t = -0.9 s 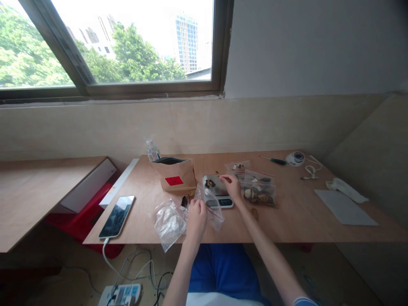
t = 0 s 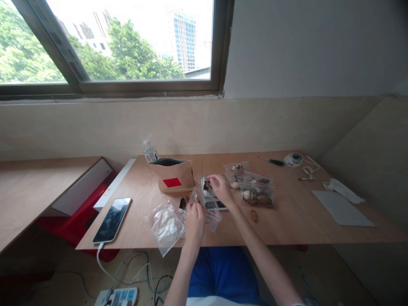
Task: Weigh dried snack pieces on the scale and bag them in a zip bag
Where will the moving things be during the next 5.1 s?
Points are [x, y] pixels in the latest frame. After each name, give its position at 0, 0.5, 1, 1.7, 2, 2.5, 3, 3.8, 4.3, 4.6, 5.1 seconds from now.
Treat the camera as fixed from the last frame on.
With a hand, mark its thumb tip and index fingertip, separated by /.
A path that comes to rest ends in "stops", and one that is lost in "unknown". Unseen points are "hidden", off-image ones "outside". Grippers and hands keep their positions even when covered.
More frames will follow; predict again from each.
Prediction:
clear zip bag: [207, 213] [208, 214] [209, 214] [209, 215] [209, 214] [209, 210] [215, 214] [218, 217] [217, 216] [219, 218] [220, 218]
bunch of dark dried snack pieces: [208, 184] [212, 187] [217, 185] hidden hidden hidden hidden hidden hidden hidden hidden
left hand: [198, 204]/[204, 210] [199, 205]/[205, 207] [200, 205]/[205, 209] [199, 205]/[205, 208] [200, 206]/[205, 211] [197, 205]/[203, 213] [200, 204]/[199, 201] [201, 205]/[202, 205] [201, 205]/[202, 205] [202, 206]/[203, 206] [206, 206]/[207, 205]
right hand: [210, 181]/[205, 180] [213, 186]/[208, 185] [213, 184]/[209, 180] [214, 185]/[211, 183] [213, 184]/[212, 181] [213, 217]/[218, 195] [232, 206]/[223, 204] [234, 205]/[231, 204] [237, 205]/[233, 205] stops

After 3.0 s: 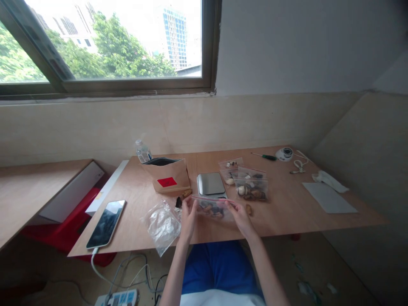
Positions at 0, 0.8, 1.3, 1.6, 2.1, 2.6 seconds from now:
right hand: [226, 201]/[219, 200] [230, 200]/[226, 200] [232, 200]/[228, 200] stops

